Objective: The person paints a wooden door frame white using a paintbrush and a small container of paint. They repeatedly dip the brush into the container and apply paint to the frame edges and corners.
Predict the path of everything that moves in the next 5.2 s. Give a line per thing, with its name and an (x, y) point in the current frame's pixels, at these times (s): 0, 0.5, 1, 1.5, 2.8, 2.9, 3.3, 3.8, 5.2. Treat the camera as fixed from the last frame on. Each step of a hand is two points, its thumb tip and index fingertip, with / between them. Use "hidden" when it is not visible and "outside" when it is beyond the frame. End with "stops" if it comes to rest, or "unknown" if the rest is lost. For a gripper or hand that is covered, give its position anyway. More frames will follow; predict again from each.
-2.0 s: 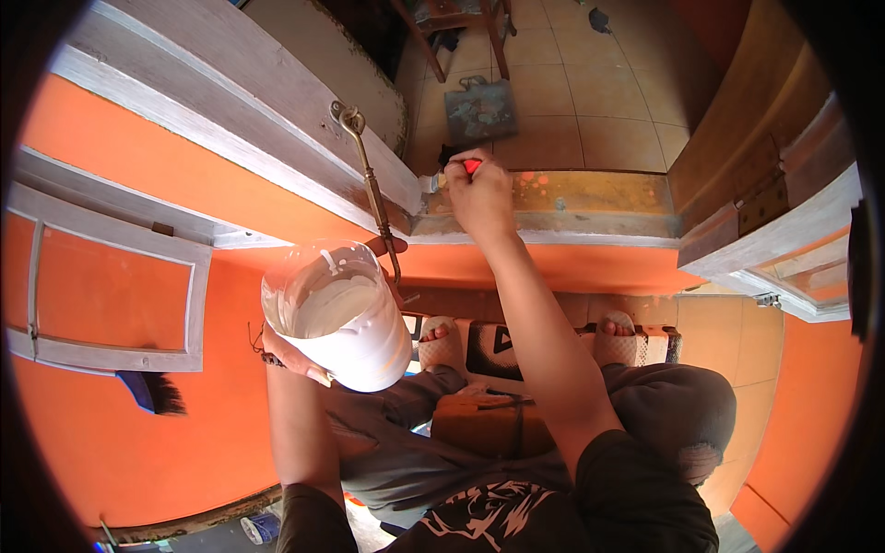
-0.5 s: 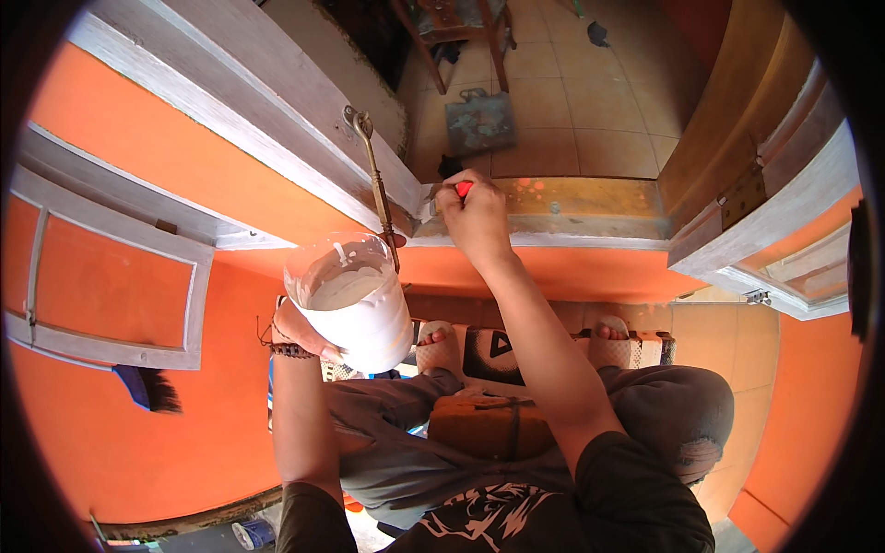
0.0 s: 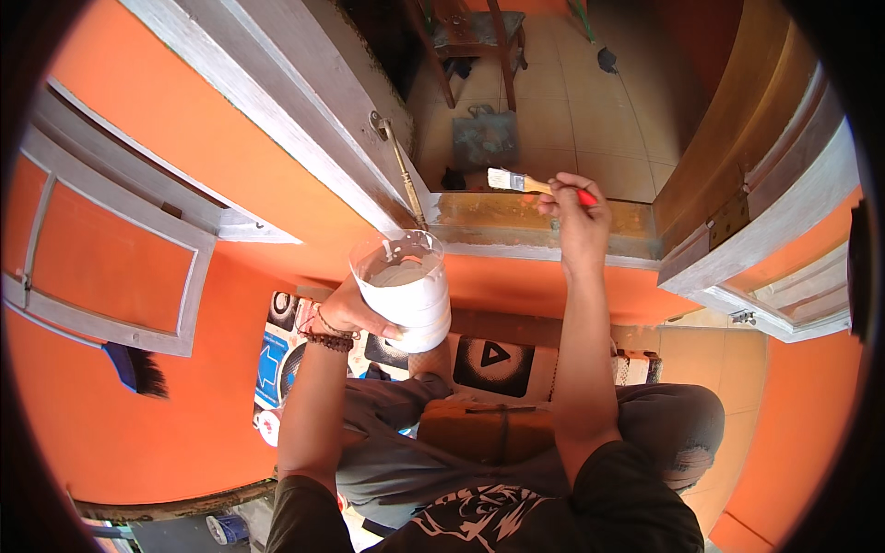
clear plastic paint container: (402, 288) (439, 325) (364, 374) (303, 332) (309, 336) (311, 336) (290, 336) (401, 307) (479, 389)
red-tipped wooden paintbrush: (538, 187) (594, 176) (500, 205) (479, 192) (485, 124) (486, 129) (509, 124) (524, 212) (437, 250)
brass window stay hook: (407, 180) (407, 180) (407, 180) (404, 188) (433, 116) (439, 120) (424, 127) stops
left hand: (388, 339)/(420, 254) (434, 385)/(454, 273) (339, 449)/(378, 316) (317, 409)/(307, 285) (308, 403)/(315, 290) (308, 404)/(313, 289) (299, 404)/(291, 285) (417, 363)/(397, 272) (464, 416)/(463, 338)
right hand: (560, 183)/(554, 177) (636, 181)/(625, 171) (459, 182)/(472, 189) (438, 215)/(449, 200) (473, 123)/(458, 112) (472, 129)/(463, 116) (473, 115)/(479, 107) (500, 155)/(523, 179) (438, 259)/(436, 246)

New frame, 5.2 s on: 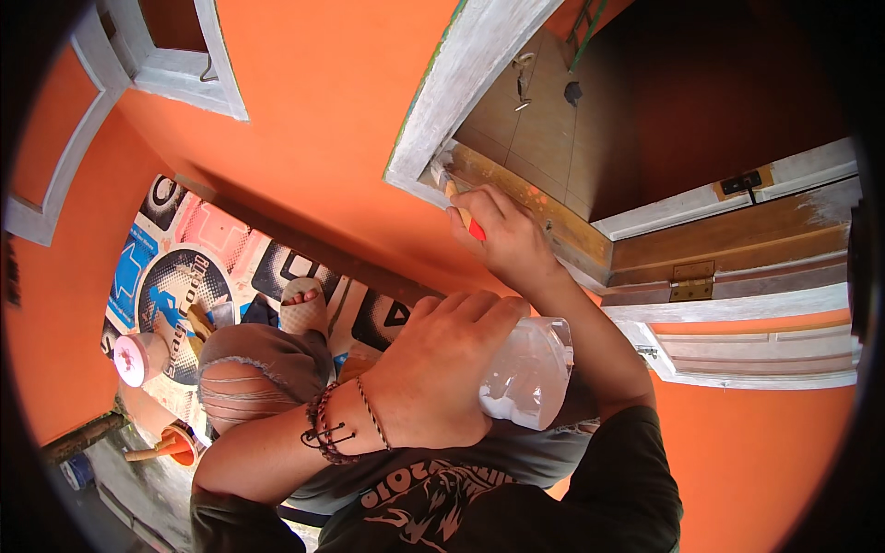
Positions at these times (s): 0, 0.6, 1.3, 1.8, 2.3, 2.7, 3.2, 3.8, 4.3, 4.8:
clear plastic paint container: (527, 371) (524, 368) (503, 374) (508, 375) (512, 378) (516, 376) (517, 373) (521, 379) stops
red-tipped wooden paintbrush: (458, 202) (481, 170) (448, 208) (477, 202) (468, 208) (441, 214) (452, 201) (458, 166) stops
left hand: (487, 396)/(525, 317) (488, 392)/(523, 319) (465, 410)/(507, 320) (469, 414)/(514, 321) (476, 417)/(528, 327) (480, 406)/(539, 323) (481, 414)/(534, 325) (470, 409)/(518, 328) stops
right hand: (453, 212)/(460, 197) (473, 179)/(482, 166) (441, 220)/(454, 223) (454, 217)/(475, 220) (453, 223)/(472, 224) (428, 224)/(443, 220) (438, 215)/(454, 209) (456, 175)/(458, 160) stops

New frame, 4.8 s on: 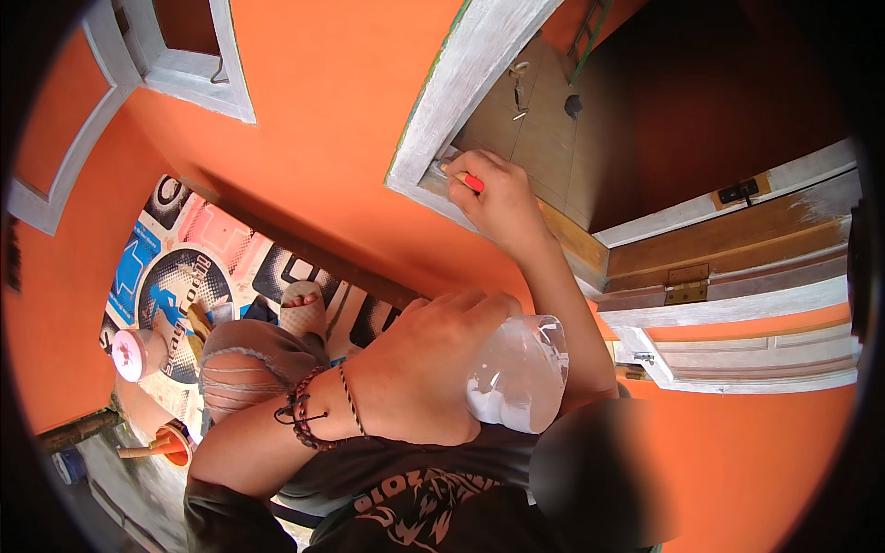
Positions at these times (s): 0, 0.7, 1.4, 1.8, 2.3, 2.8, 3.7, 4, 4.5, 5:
clear plastic paint container: (517, 373) (509, 363) (479, 323) (478, 293) (500, 272) (499, 271) (496, 276) (496, 276) (491, 273) (476, 261)
red-tipped wooden paintbrush: (459, 176) (447, 182) (558, 185) (586, 308) (551, 275) (585, 284) (585, 289) (568, 271) (583, 277) (553, 281)
left hand: (470, 401)/(515, 324) (464, 403)/(510, 310) (457, 372)/(482, 272) (471, 331)/(481, 244) (492, 291)/(513, 215) (481, 285)/(498, 217) (478, 289)/(501, 221) (471, 288)/(497, 220) (457, 293)/(488, 221) (448, 287)/(471, 210)
right hand: (452, 182)/(454, 170) (443, 187)/(443, 176) (560, 182)/(563, 183) (572, 304)/(583, 305) (535, 264)/(548, 267) (579, 276)/(592, 276) (581, 303)/(591, 290) (566, 271)/(579, 260) (576, 278)/(591, 275) (556, 295)/(567, 283)

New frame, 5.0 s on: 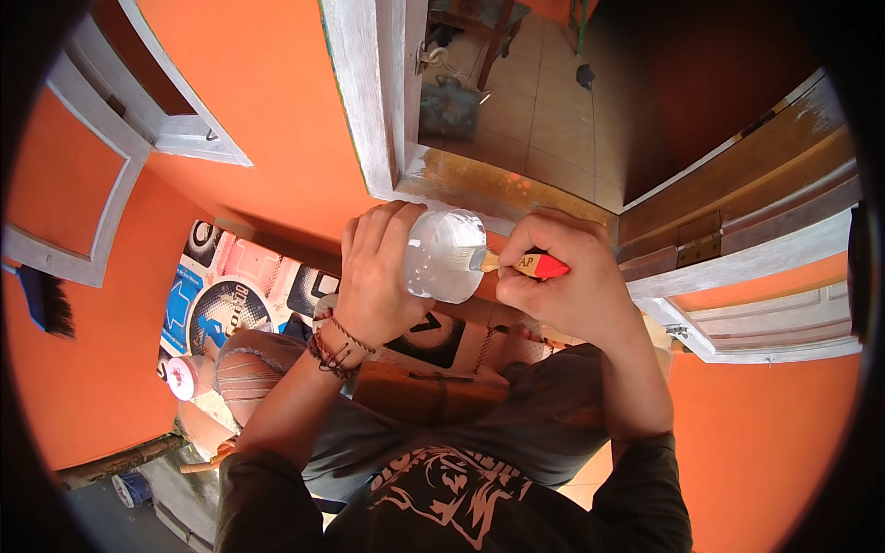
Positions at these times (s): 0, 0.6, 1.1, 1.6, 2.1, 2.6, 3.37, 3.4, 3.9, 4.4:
clear plastic paint container: (444, 254) (330, 206) (233, 206) (247, 204) (253, 205) (255, 204) (259, 206) stops
red-tipped wooden paintbrush: (507, 263) (516, 164) (418, 162) (437, 147) (427, 152) (431, 171) (453, 122) (463, 119) (441, 200) (446, 109)
left hand: (427, 283)/(422, 207) (375, 256)/(318, 173) (275, 238)/(217, 166) (289, 246)/(231, 158) (295, 246)/(240, 162) (297, 247)/(243, 165) (300, 250)/(242, 160) (300, 249)/(242, 160) (305, 249)/(251, 166) (301, 251)/(246, 161)
right hand: (517, 276)/(521, 262) (548, 172)/(541, 158) (445, 166)/(441, 164) (441, 133)/(440, 134) (447, 153)/(441, 151) (432, 160)/(434, 161) (476, 116)/(467, 114) (489, 112)/(480, 109) (450, 193)/(448, 191) (452, 93)/(453, 95)

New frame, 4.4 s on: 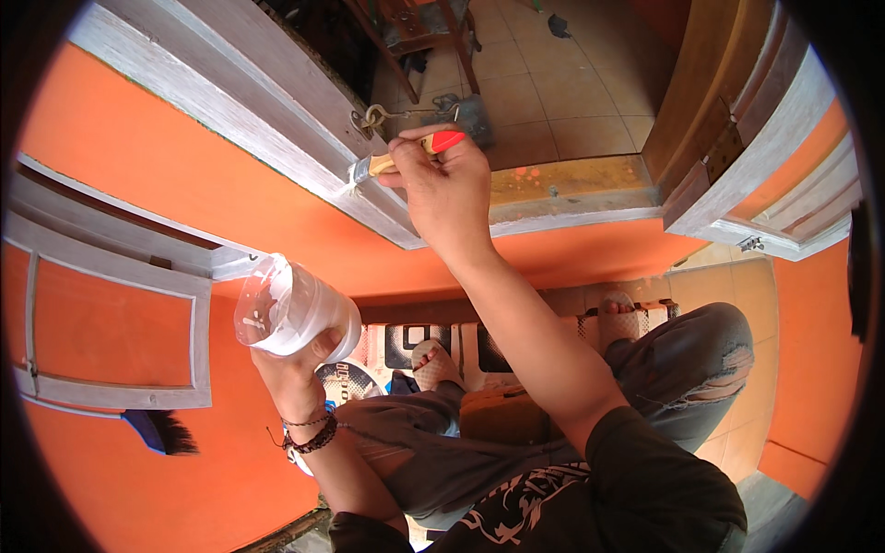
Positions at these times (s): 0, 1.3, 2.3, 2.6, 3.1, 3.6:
clear plastic paint container: (296, 310) (293, 311) (296, 309) (299, 304) (307, 298) (364, 274)
red-tipped wooden paintbrush: (401, 158) (446, 204) (435, 211) (432, 210) (478, 173) (640, 152)
left hand: (338, 335)/(272, 280) (337, 337)/(272, 282) (340, 334)/(273, 277) (341, 329)/(279, 275) (350, 328)/(286, 270) (414, 310)/(347, 242)
right hand: (396, 142)/(401, 141) (443, 194)/(447, 196) (431, 204)/(435, 204) (430, 204)/(433, 203) (496, 154)/(490, 153) (680, 134)/(660, 126)

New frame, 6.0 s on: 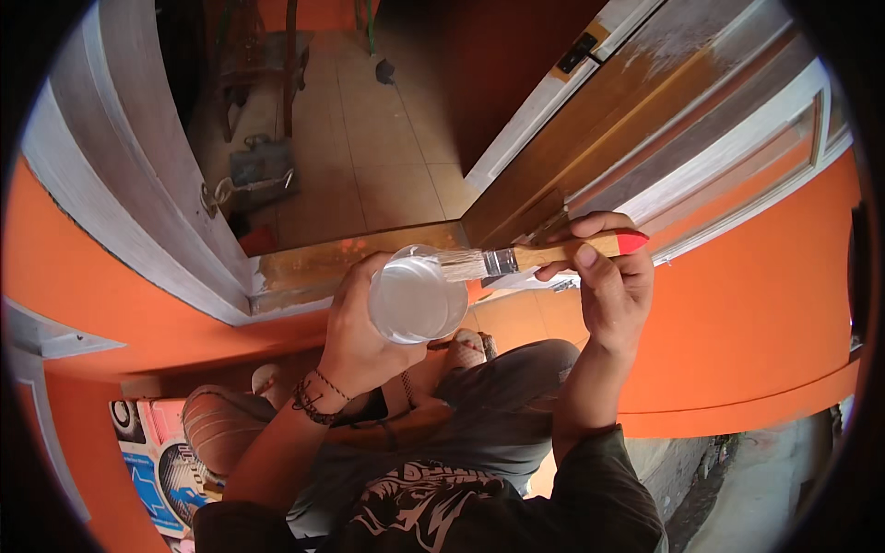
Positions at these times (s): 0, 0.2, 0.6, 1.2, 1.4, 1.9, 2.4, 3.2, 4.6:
clear plastic paint container: (418, 294) (417, 295) (403, 280) (409, 274) (407, 276) (401, 271) (403, 247) (419, 253) (418, 253)
red-tipped wooden paintbrush: (539, 256) (496, 275) (432, 268) (465, 255) (444, 265) (450, 285) (493, 248) (488, 254) (670, 130)
left hand: (425, 346)/(396, 272) (430, 324)/(393, 248) (419, 292)/(384, 227) (402, 290)/(388, 228) (401, 293)/(389, 229) (393, 290)/(379, 223) (386, 277)/(380, 205) (401, 284)/(397, 212) (408, 287)/(399, 216)
right hand: (572, 265)/(566, 241) (524, 273)/(521, 254) (429, 283)/(438, 257) (454, 259)/(473, 239) (446, 264)/(461, 245) (460, 303)/(455, 295) (505, 222)/(500, 220) (486, 250)/(499, 235) (637, 183)/(630, 160)

